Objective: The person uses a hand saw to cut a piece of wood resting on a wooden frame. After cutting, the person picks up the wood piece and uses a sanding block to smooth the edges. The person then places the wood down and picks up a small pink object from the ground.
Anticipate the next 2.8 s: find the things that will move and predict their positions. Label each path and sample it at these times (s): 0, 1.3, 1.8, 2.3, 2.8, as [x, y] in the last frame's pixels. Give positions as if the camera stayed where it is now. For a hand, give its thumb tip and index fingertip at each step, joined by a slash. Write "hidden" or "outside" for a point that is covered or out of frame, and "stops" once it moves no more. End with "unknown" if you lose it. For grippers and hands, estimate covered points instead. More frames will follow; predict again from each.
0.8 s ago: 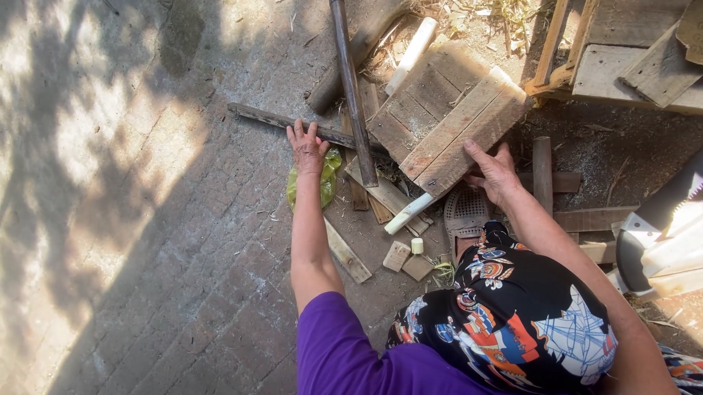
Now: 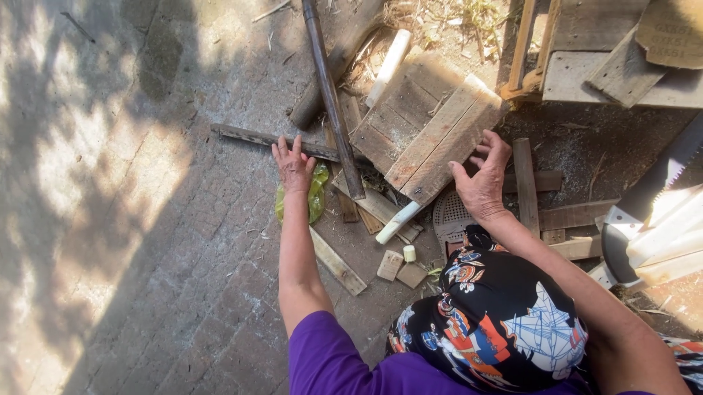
flat wooden plank: [628, 68] outside [650, 13] [645, 12] [596, 67]
brown sandpaper piece: [672, 33] [624, 14] [576, 71] [578, 76] [661, 20]
left hand: [315, 160]/[299, 136] [585, 78]/[584, 18] [567, 128]/[568, 60] [550, 126]/[553, 60] [527, 146]/[538, 80]
right hand: [452, 163]/[487, 129] [611, 47]/[624, 18] [592, 92]/[589, 72] [606, 73]/[602, 77] [688, 37]/[672, 18]

